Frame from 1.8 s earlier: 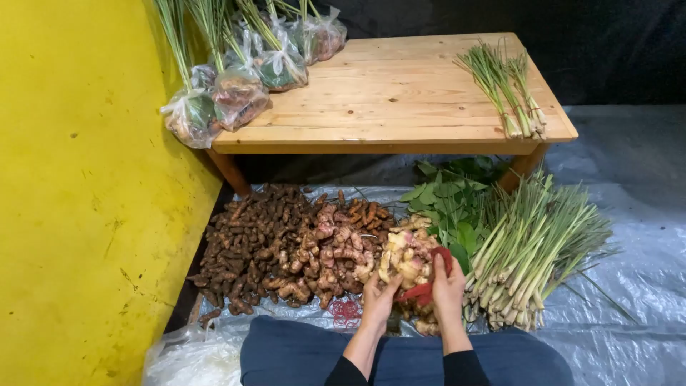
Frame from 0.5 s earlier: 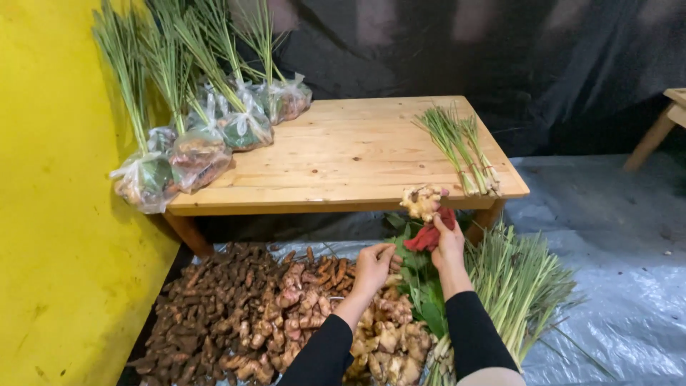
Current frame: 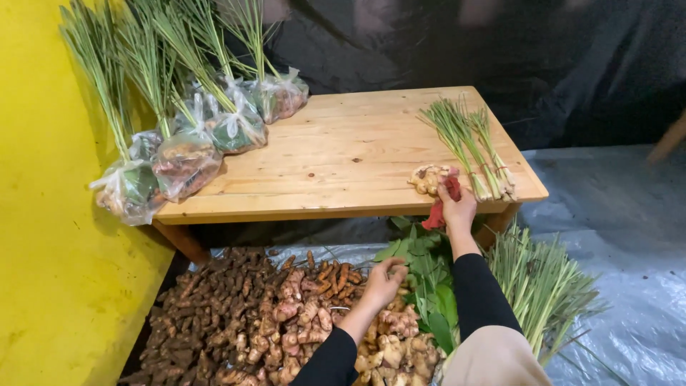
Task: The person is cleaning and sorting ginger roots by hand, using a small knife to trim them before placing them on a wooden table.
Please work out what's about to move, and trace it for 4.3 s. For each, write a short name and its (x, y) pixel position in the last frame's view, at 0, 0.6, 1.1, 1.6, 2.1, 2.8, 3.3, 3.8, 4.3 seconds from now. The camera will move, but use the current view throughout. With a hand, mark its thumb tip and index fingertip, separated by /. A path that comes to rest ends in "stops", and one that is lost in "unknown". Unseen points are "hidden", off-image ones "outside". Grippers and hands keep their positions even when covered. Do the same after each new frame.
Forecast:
red cloth: (442, 204) (440, 227) (411, 349) (382, 358) (389, 364) (391, 375) (390, 370) (401, 368) (396, 385)
small ginger piece: hidden hidden hidden (366, 335) (371, 354) (373, 368) (376, 373) (385, 363) (368, 353)
left hand: (405, 271)/(405, 263) (391, 289)/(391, 283) (375, 356)/(375, 344) (367, 339)/(356, 330) (373, 369)/(363, 347) (369, 373)/(372, 359) outside/(388, 385) (378, 385)/(382, 368) (358, 369)/(355, 345)
right hand: (437, 185)/(445, 188) (452, 201)/(453, 201) (428, 329)/(417, 327) (389, 358)/(383, 339) (401, 342)/(398, 340) (399, 348)/(390, 335) (390, 354)/(390, 337) (410, 345)/(406, 331) (415, 363)/(398, 333)

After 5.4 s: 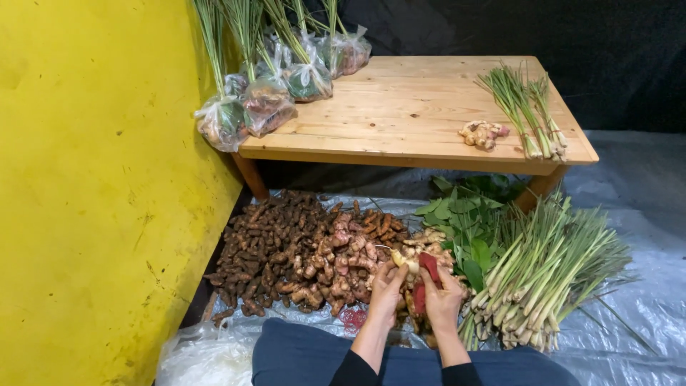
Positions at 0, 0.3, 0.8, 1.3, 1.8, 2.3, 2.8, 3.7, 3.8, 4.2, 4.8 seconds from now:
red cloth: (426, 279) (428, 278) (421, 282) (425, 280) (416, 280) (421, 299) (399, 284) (405, 284) (398, 277) (404, 285) (408, 280)
small ginger piece: (405, 263) (407, 265) (399, 262) (406, 265) (403, 267) (391, 275) (362, 275) (375, 276) stops
left hand: (405, 268)/(403, 261) (407, 271)/(404, 261) (401, 263)/(401, 259) (408, 271)/(399, 260) (407, 272)/(404, 262) (387, 276)/(384, 270) (372, 280)/(363, 274) (390, 277)/(366, 268) (396, 285)/(384, 268) (409, 296)/(394, 272) (410, 297)/(393, 274)
right hand: (422, 273)/(427, 264) (428, 267)/(435, 256) (417, 277)/(420, 259) (430, 262)/(433, 253) (413, 274)/(415, 257) (427, 268)/(428, 268) (393, 297)/(401, 277) (411, 268)/(418, 244) (393, 271)/(391, 259) (400, 263)/(396, 257) (400, 271)/(400, 262)

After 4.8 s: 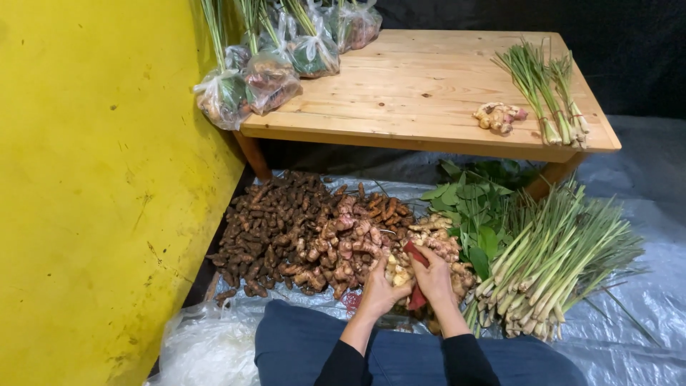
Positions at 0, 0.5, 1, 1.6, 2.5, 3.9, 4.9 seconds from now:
red cloth: (416, 270) (423, 285) (435, 274) (417, 295) (435, 276) (431, 278) (426, 273)
branched ginger root: (399, 270) (403, 276) (413, 270) (405, 265) (415, 268) (413, 273) (411, 251)
left hand: (418, 287)/(400, 263) (400, 268)/(372, 258) (411, 269)/(376, 259) (397, 263)/(373, 262) (420, 285)/(392, 255) (416, 286)/(413, 269) (404, 257)/(390, 251)
right hand: (408, 260)/(409, 252) (421, 263)/(419, 249) (439, 254)/(443, 245) (425, 272)/(421, 261) (446, 246)/(442, 244) (434, 249)/(435, 247) (430, 259)/(439, 247)

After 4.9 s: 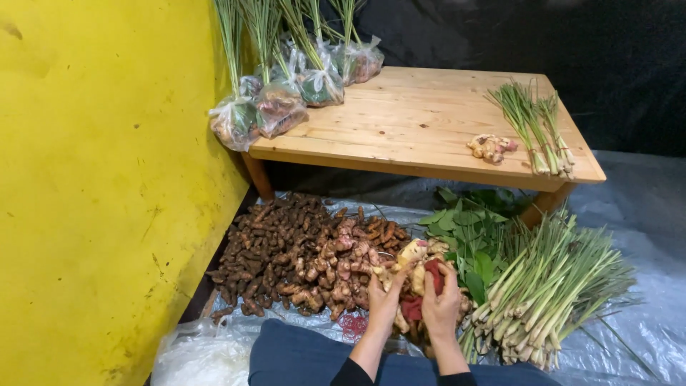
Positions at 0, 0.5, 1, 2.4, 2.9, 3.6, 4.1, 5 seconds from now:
red cloth: (423, 291) (423, 298) (427, 290) (449, 277) (431, 287) (452, 280) (437, 299) (515, 189)
small ginger piece: (379, 273) (381, 270) (384, 275) (390, 280) (385, 275) (389, 273) (396, 260) (451, 161)
branched ginger root: (409, 268) (405, 284) (409, 278) (418, 270) (410, 277) (424, 264) (427, 246) (515, 147)
left hand: (403, 274)/(389, 268) (399, 278)/(392, 264) (411, 289)/(399, 265) (413, 289)/(402, 260) (408, 282)/(401, 268) (413, 280)/(384, 269) (421, 262)/(388, 262) (457, 166)/(442, 159)
right hand: (427, 276)/(437, 265) (432, 292)/(434, 276) (433, 273)/(440, 263) (475, 256)/(458, 251) (431, 269)/(434, 250) (483, 253)/(478, 249) (430, 272)/(440, 257) (519, 161)/(530, 152)

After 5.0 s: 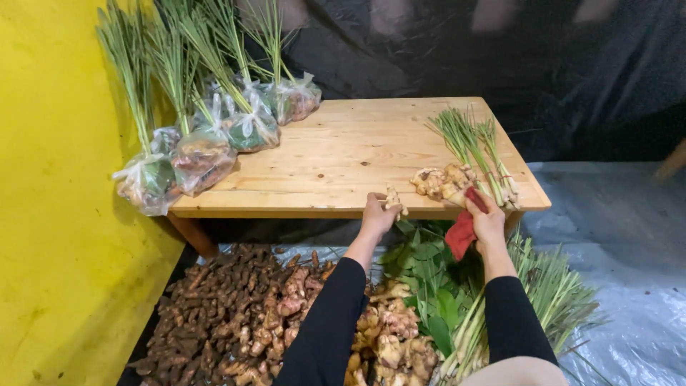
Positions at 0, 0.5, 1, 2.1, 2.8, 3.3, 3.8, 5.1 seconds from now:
red cloth: (463, 228) (447, 220) (438, 267) (421, 376) (382, 346) (387, 355) (411, 361) (386, 352)
small ginger piece: (394, 200) (398, 183) (408, 182) stops
large knobby ginger root: hidden hidden hidden (374, 339) (353, 361) (357, 355) (369, 352) (368, 345)
left hand: (401, 206)/(385, 198) (396, 190)/(392, 185) (389, 236)/(394, 222) (384, 352)/(363, 343) (366, 385)/(344, 361) outside/(339, 366) (356, 384)/(341, 363) (352, 363)/(357, 347)
right hand: (463, 198)/(473, 187) (449, 193)/(453, 182) (445, 239)/(448, 230) (446, 375)/(447, 348) (372, 355)/(387, 333) (387, 332)/(391, 318) (426, 337)/(426, 312) (409, 335)/(389, 324)

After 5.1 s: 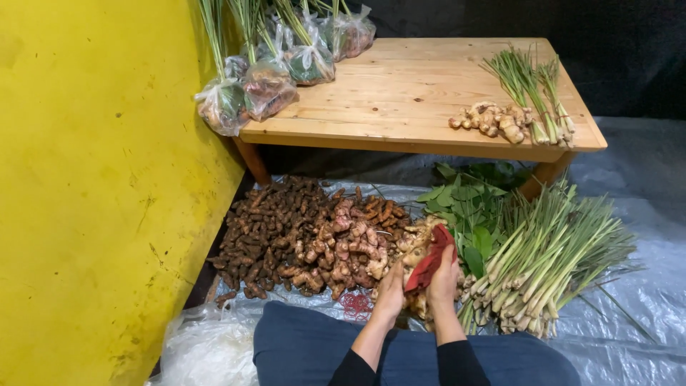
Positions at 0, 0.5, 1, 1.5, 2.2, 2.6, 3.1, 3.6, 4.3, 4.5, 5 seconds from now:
red cloth: (429, 261) (418, 261) (422, 270) (438, 253) (424, 265) (434, 268) (409, 247) (423, 264) (427, 265) (424, 267) (426, 271)
large knobby ginger root: (413, 255) (408, 255) (404, 247) (409, 247) (400, 264) (408, 266) (405, 278) (403, 262) (403, 249) (405, 253) (401, 260)
left hand: (399, 265)/(402, 258) (402, 267)/(404, 258) (394, 259)/(384, 249) (397, 263)/(390, 256) (397, 258)/(385, 256) (401, 262)/(382, 256) (404, 260)/(404, 266) (389, 252)/(388, 249) (386, 243)/(387, 234) (389, 241)/(398, 229) (385, 246)/(406, 234)
right hand: (451, 247)/(433, 240) (422, 252)/(431, 242) (429, 258)/(426, 245) (438, 245)/(443, 239) (423, 255)/(426, 245) (437, 248)/(431, 245) (405, 250)/(405, 238) (431, 249)/(426, 246) (427, 259)/(431, 248) (424, 263)/(423, 250) (430, 264)/(428, 254)

